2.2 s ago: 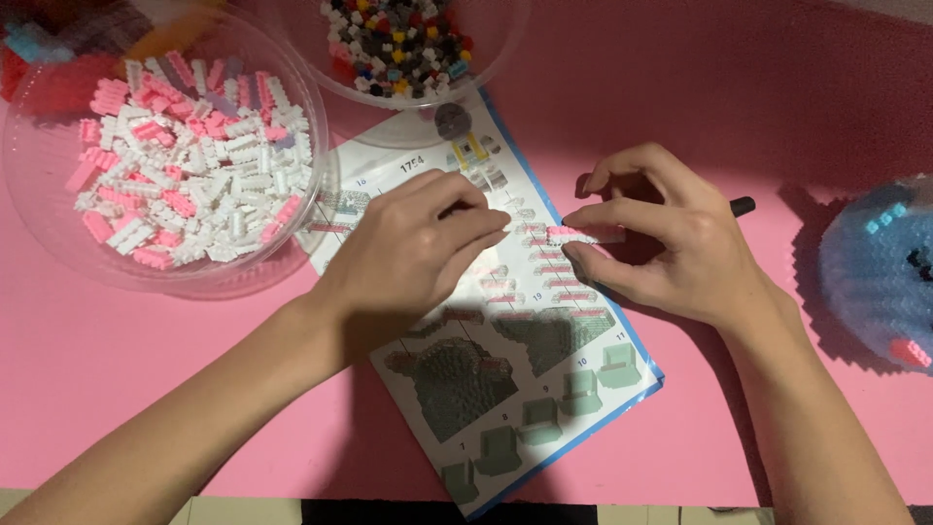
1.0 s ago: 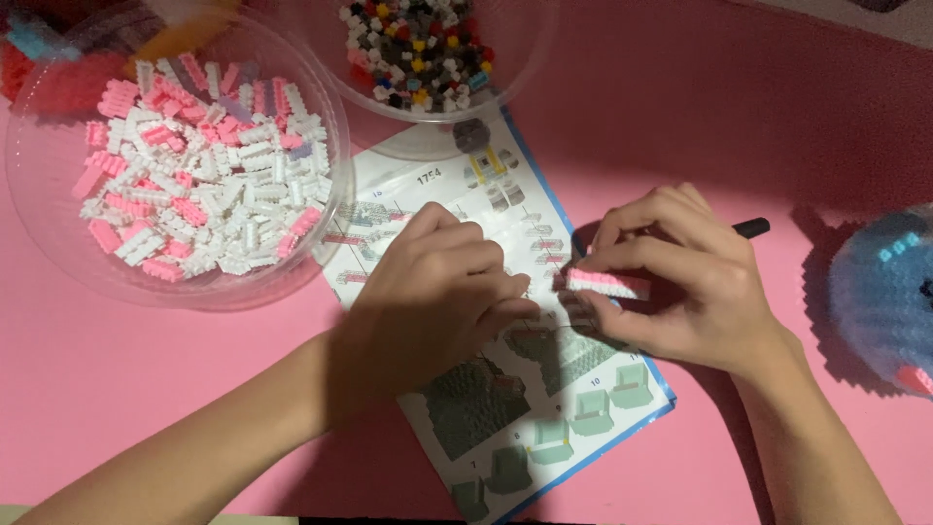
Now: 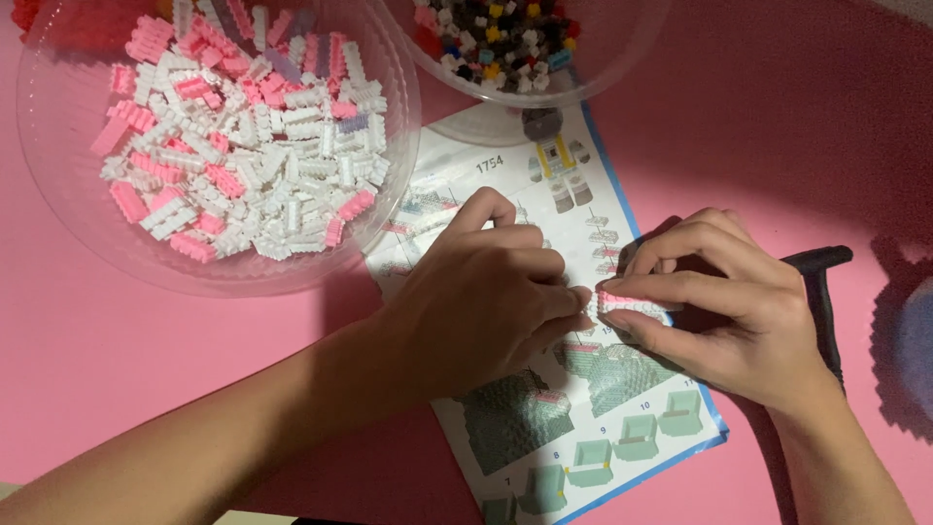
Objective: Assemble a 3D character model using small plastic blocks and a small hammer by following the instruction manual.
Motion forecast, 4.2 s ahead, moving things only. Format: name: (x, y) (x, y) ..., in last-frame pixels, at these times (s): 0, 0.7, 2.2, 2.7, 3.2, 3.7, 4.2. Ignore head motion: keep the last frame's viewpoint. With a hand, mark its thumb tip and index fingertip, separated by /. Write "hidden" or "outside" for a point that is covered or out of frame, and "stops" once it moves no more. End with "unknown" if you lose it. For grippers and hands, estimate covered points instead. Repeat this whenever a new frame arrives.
pink and white block assembly: (630, 306) (624, 304) (639, 291) (643, 294) (648, 298) stops
left hand: (590, 320)/(561, 320) (596, 309)/(549, 329) (592, 300)/(555, 308) (608, 324)/(578, 300) (573, 339)/(575, 310) (602, 323)/(598, 308) (617, 324)/(585, 299)
right hand: (605, 311)/(607, 287) (598, 307)/(604, 287) (693, 224)/(674, 212) (403, 100)/(429, 84) (307, 63)/(343, 70) (738, 301)/(723, 244) (736, 314)/(685, 283)

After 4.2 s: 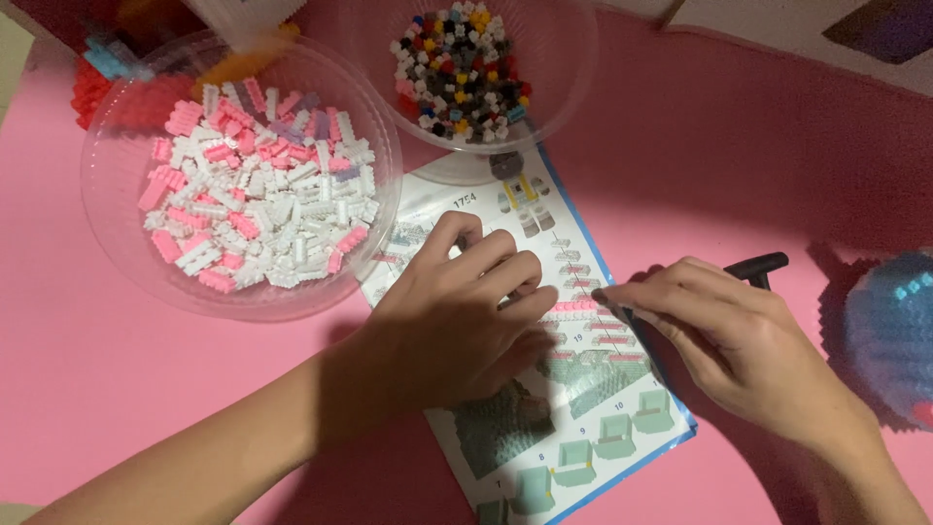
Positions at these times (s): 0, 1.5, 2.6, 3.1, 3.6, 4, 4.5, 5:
small white block: hidden (591, 323) (587, 322) (587, 319) (588, 320) (581, 318) (574, 315) (583, 316)
left hand: (550, 331)/(521, 311) (549, 322)/(539, 308) (545, 319)/(528, 310) (546, 332)/(534, 310) (546, 331)/(535, 304) (542, 323)/(535, 307) (540, 313)/(527, 313) (545, 319)/(524, 318)
right hand: (645, 316)/(604, 294) (594, 347)/(591, 311) (589, 340)/(586, 307) (586, 339)/(586, 308) (587, 338)/(587, 306) (583, 342)/(580, 303) (576, 337)/(573, 305) (726, 375)/(729, 298)

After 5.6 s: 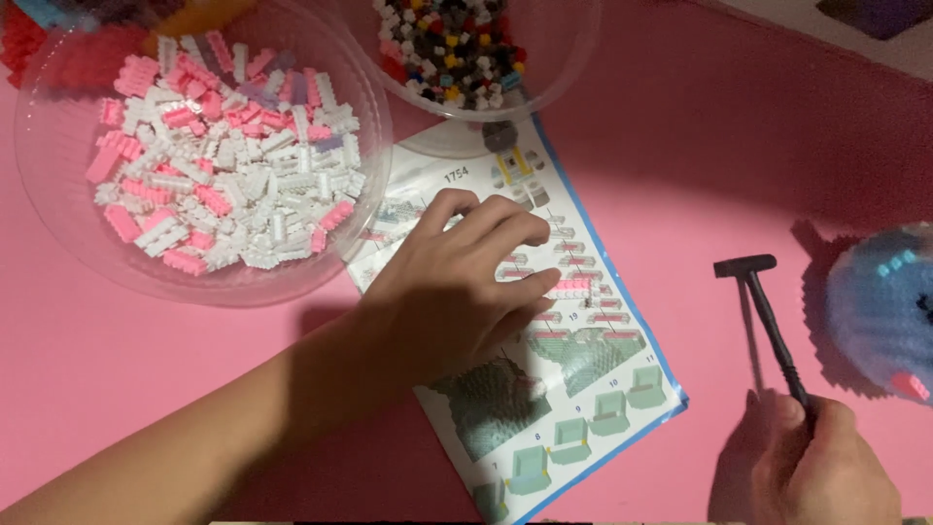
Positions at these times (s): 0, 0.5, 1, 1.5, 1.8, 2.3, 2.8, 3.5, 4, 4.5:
small black hammer: (767, 321) (649, 355) (674, 350) (726, 359) (738, 326) (689, 239) stops
left hand: (533, 296)/(540, 283) (532, 291)/(534, 282) (531, 287)/(523, 289) (529, 292)/(529, 289) (531, 287)/(522, 289) (545, 297)/(537, 291) (548, 308)/(542, 294) (555, 303)/(539, 288) (555, 307)/(539, 284) (548, 309)/(542, 285)
right hand: (785, 403)/(805, 419) (715, 435)/(698, 478) (682, 411)/(707, 489) (759, 458)/(715, 489) (758, 403)/(750, 444) (614, 349)/(631, 295) (603, 326)/(612, 299) (608, 326)/(597, 276) (597, 311)/(600, 275) (596, 312)/(596, 274)

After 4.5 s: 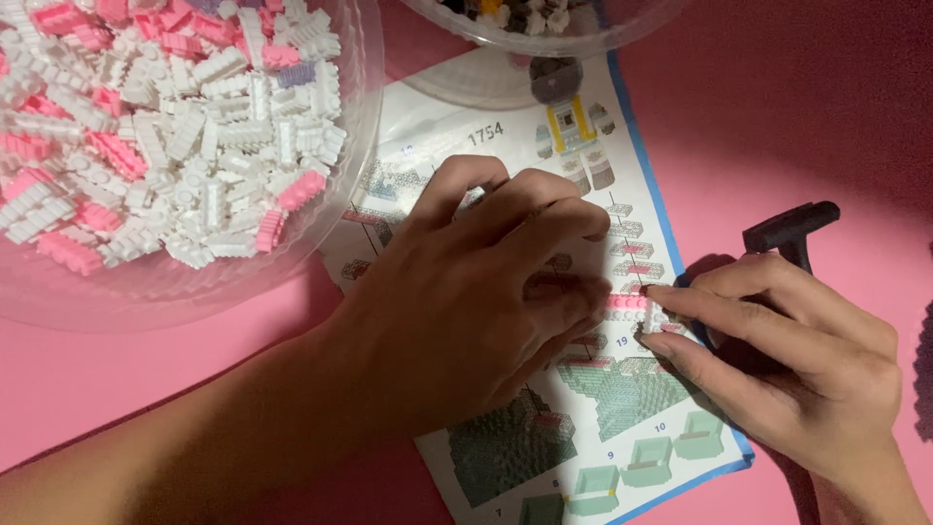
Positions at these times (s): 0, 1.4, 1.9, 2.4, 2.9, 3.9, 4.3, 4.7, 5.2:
small black hammer: (793, 244) (828, 319) (817, 314) (747, 368) (855, 445) (715, 342) (766, 369) (779, 379) (817, 406)
left hand: (587, 331)/(583, 298) (580, 309)/(584, 300) (602, 324)/(604, 302) (596, 323)/(605, 299) (598, 320)/(604, 300) (583, 312)/(578, 311) (597, 312)/(582, 307) (604, 310)/(588, 306) (589, 323)/(578, 321)
right hand: (648, 335)/(656, 288) (885, 450)/(922, 455) (861, 401)/(884, 388) (768, 472)/(783, 435) outside/(817, 493) (732, 441)/(742, 415) (755, 469)/(769, 429) (772, 500)/(769, 446) outside/(791, 472)

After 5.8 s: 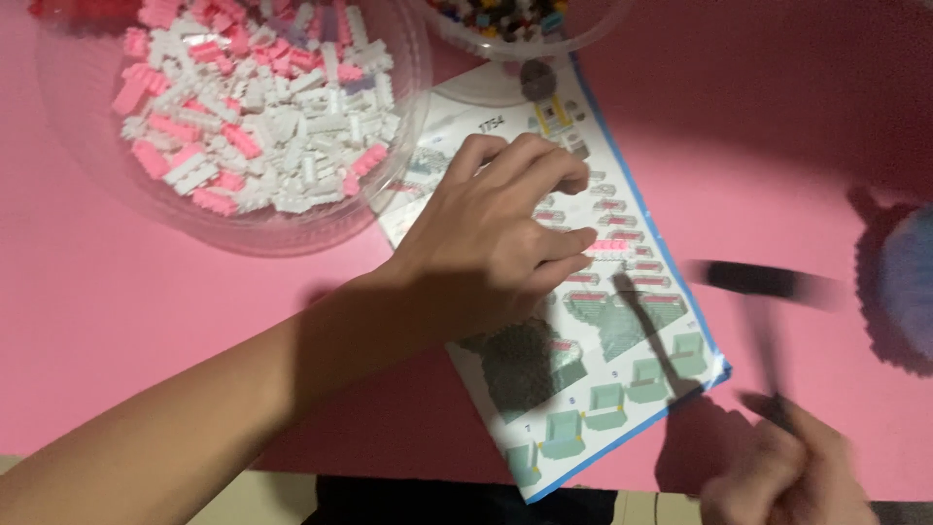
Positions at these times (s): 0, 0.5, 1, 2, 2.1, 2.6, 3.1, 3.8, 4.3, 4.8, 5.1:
small black hammer: (764, 335) (805, 306) (797, 247) stops
pink and white block assembly: (608, 249) (611, 243) (627, 244) hidden hidden hidden hidden hidden hidden hidden hidden
small white block: hidden hidden hidden hidden hidden hidden hidden hidden hidden outside (661, 101)
left hand: (580, 251)/(573, 256) (585, 252)/(584, 252) (599, 261)/(592, 239) (590, 297)/(549, 291) (590, 303)/(553, 292) (584, 304)/(565, 278) (583, 287)/(557, 275) (595, 290)/(558, 279) (576, 286)/(589, 268) (585, 281)/(580, 264) (588, 251)/(586, 246)
right hand: (793, 439)/(748, 393) (811, 385)/(797, 361) (758, 265)/(794, 242) (297, 60)/(337, 76) (283, 23)/(332, 59) (375, 29)/(378, 43) (322, 47)/(363, 60) outside (392, 96)/(412, 82) outside (671, 110)/(666, 133)

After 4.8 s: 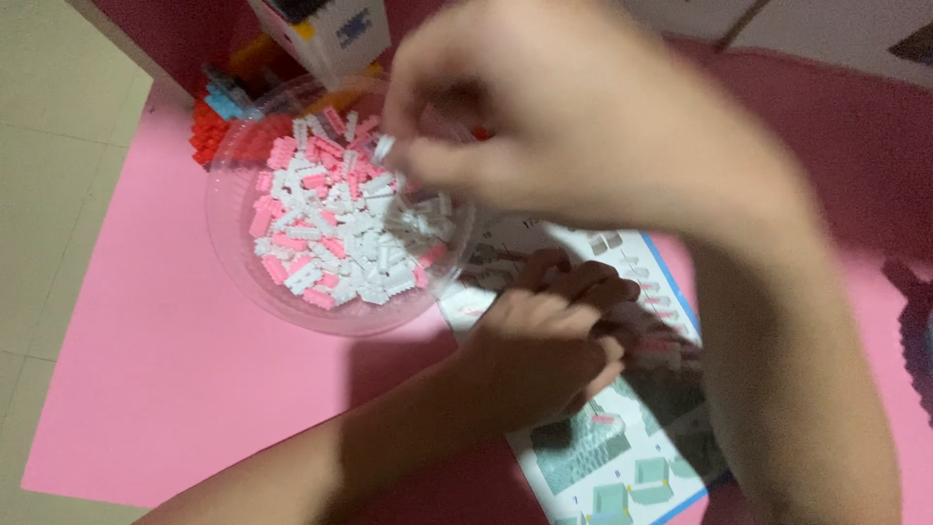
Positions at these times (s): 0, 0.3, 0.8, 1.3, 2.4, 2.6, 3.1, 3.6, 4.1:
pink and white block assembly: hidden hidden (661, 325) (653, 313) (653, 303) (650, 306) (646, 312) (646, 310) (650, 319)
small white block: (383, 149) (664, 220) (708, 295) (715, 296) (698, 316) (697, 325) (676, 334) (692, 313) (720, 312)
left hand: (612, 363)/(606, 348) (612, 338)/(609, 336) (644, 322)/(626, 330) (638, 316)/(613, 316) (632, 299)/(615, 305) (633, 310)/(612, 313) (623, 311)/(607, 277) (631, 317)/(613, 311) (627, 330)/(610, 301)
right hand: (420, 168)/(420, 165) (672, 230)/(672, 244) (718, 308)/(718, 291) (729, 326)/(715, 293) (707, 344)/(701, 311) (700, 343)/(703, 306) (681, 357)/(682, 322) (698, 328)/(696, 303) (730, 323)/(732, 293)

